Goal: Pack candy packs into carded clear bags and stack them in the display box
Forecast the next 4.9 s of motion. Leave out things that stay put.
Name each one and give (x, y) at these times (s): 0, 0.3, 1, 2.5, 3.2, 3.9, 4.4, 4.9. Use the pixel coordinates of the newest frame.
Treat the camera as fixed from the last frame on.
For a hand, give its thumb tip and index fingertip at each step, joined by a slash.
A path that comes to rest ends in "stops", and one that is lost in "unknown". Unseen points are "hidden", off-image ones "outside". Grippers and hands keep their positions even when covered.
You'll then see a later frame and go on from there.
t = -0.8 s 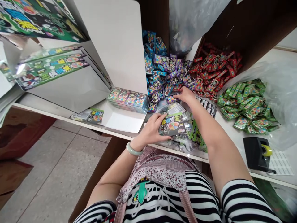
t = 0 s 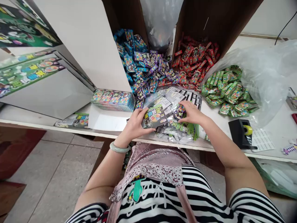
carded clear bag: (155, 117) (158, 118) (163, 124) (151, 120) (153, 115) (165, 125) (163, 121) (169, 138)
purple candy pack: (179, 112) (183, 111) (180, 124) hidden hidden hidden hidden hidden
blue candy pack: hidden hidden hidden (157, 85) (182, 113) (182, 123) (175, 121) hidden
left hand: (154, 129)/(148, 108) (158, 131)/(153, 109) (162, 136)/(161, 113) (151, 135)/(144, 111) (155, 129)/(148, 108) (162, 137)/(161, 114) (164, 134)/(157, 113) (166, 134)/(162, 116)
right hand: (179, 121)/(179, 105) (183, 120)/(181, 99) (184, 130)/(173, 119) (156, 89)/(160, 84) (186, 116)/(185, 102) (181, 134)/(175, 116) (173, 132)/(174, 118) (179, 127)/(186, 121)

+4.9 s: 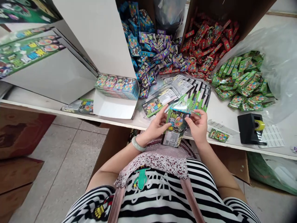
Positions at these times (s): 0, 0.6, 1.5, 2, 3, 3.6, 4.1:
carded clear bag: (175, 128) (174, 128) (172, 130) (175, 129) (174, 130) (173, 129) (102, 75)
left hand: (172, 124)/(169, 105) (169, 113)/(169, 112) (172, 119)/(173, 116) (168, 115)/(169, 114) (174, 115)/(174, 117) (178, 119)/(174, 111) (109, 85)/(110, 75)
right hand: (187, 117)/(194, 111) (184, 115)/(185, 112) (181, 120)/(180, 120) (227, 122)/(226, 121) (178, 113)/(181, 115) (175, 115)/(179, 113) (177, 103)/(176, 101)

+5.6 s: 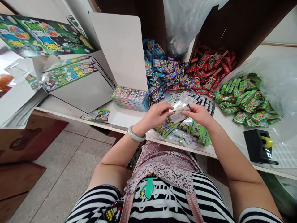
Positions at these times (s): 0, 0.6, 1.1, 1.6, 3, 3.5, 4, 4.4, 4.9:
carded clear bag: (173, 120) (176, 114) (186, 122) (185, 142) (183, 145) stops
left hand: (170, 110)/(173, 109) (169, 108)/(170, 103) (176, 133)/(179, 127) (181, 131)/(182, 119) (182, 132)/(181, 130) (180, 128)/(179, 127) (181, 128)/(179, 126) (182, 128)/(180, 126) (182, 127)/(182, 128)
right hand: (181, 112)/(182, 113) (184, 116)/(188, 104) (191, 123)/(192, 122) (197, 132)/(200, 124) (192, 135)/(192, 135) (225, 134)/(223, 132) (221, 133)/(220, 131) (226, 128)/(228, 131) (184, 126)/(187, 128)

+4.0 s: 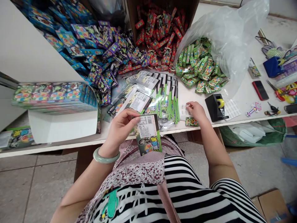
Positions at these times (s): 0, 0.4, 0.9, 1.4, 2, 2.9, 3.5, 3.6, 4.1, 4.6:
carded clear bag: (148, 133) (148, 133) (146, 136) (147, 135) (131, 105) (133, 108) (138, 103) (143, 103) (142, 110) (145, 112)
green candy pack: hidden hidden hidden hidden (199, 87) (189, 96) (185, 94) (176, 100) (163, 106) (163, 106)
left hand: (140, 118)/(138, 117) (141, 118)/(139, 117) (140, 117)/(140, 119) (146, 119)/(143, 114) (113, 100)/(104, 97) (123, 119)/(112, 105) (138, 116)/(133, 91) (141, 118)/(135, 91) (140, 124)/(134, 96) (141, 128)/(138, 99)
right hand: (188, 108)/(186, 106) (189, 102)/(191, 104) (142, 116)/(147, 116) (141, 117)/(144, 116) (199, 88)/(204, 84) (193, 97)/(192, 90) (184, 103)/(181, 93) (177, 110)/(171, 99) (168, 116)/(158, 108) (166, 114)/(158, 108)

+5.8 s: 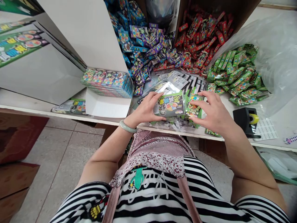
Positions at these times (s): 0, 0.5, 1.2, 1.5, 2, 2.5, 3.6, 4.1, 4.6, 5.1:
carded clear bag: (170, 105) (172, 106) (160, 101) (159, 97) (156, 99) (162, 103) (165, 116) (156, 108) (149, 105) (151, 107)
green candy pack: (194, 105) (187, 104) hidden hidden hidden hidden hidden hidden hidden hidden
red candy pack: hidden hidden hidden (202, 61) (194, 81) (190, 94) (180, 118) hidden hidden hidden
purple candy pack: hidden hidden hidden hidden hidden hidden hidden hidden (174, 57) (189, 90)
left hand: (165, 121)/(165, 93) (167, 121)/(166, 95) (159, 114)/(154, 88) (157, 110)/(151, 84) (156, 113)/(150, 88) (160, 117)/(157, 92) (160, 130)/(159, 104) (155, 124)/(150, 98) (149, 120)/(142, 95) (150, 123)/(144, 98)
right hand: (192, 114)/(188, 105) (185, 114)/(185, 96) (202, 59)/(205, 53) (201, 60)/(205, 52) (199, 83)/(203, 79) (189, 103)/(193, 88) (182, 123)/(177, 110) (175, 75)/(174, 72) (172, 55)/(174, 55) (190, 89)/(190, 86)

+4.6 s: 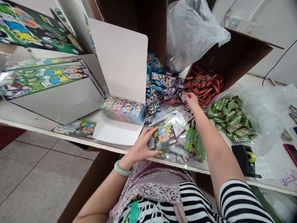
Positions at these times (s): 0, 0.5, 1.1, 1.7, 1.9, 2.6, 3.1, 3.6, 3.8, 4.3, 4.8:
carded clear bag: (163, 137) (166, 139) (164, 146) (175, 162) (178, 165) (165, 148) (159, 145) (159, 142) (161, 144) (162, 149) (172, 153)
purple candy pack: (183, 97) (199, 127) (191, 136) (199, 168) (197, 168) hidden hidden hidden hidden hidden hidden
blue candy pack: hidden hidden hidden hidden hidden hidden hidden (189, 124) (195, 133) (192, 135) (197, 155)
left hand: (162, 152)/(159, 127) (164, 156)/(161, 131) (162, 164)/(159, 138) (169, 179)/(172, 149) (171, 183)/(175, 153) (163, 166)/(160, 138) (157, 163)/(154, 135) (157, 159)/(155, 134) (159, 160)/(157, 134) (161, 166)/(159, 139) (167, 168)/(167, 142)
right hand: (182, 96)/(183, 95) (201, 127)/(199, 123) (190, 140)/(191, 124) (203, 175)/(192, 158) (197, 176)/(188, 158) (184, 116)/(182, 114) (177, 97)/(175, 95) (197, 131)/(194, 129) (203, 139)/(202, 137) (190, 139)/(193, 128) (198, 164)/(195, 148)

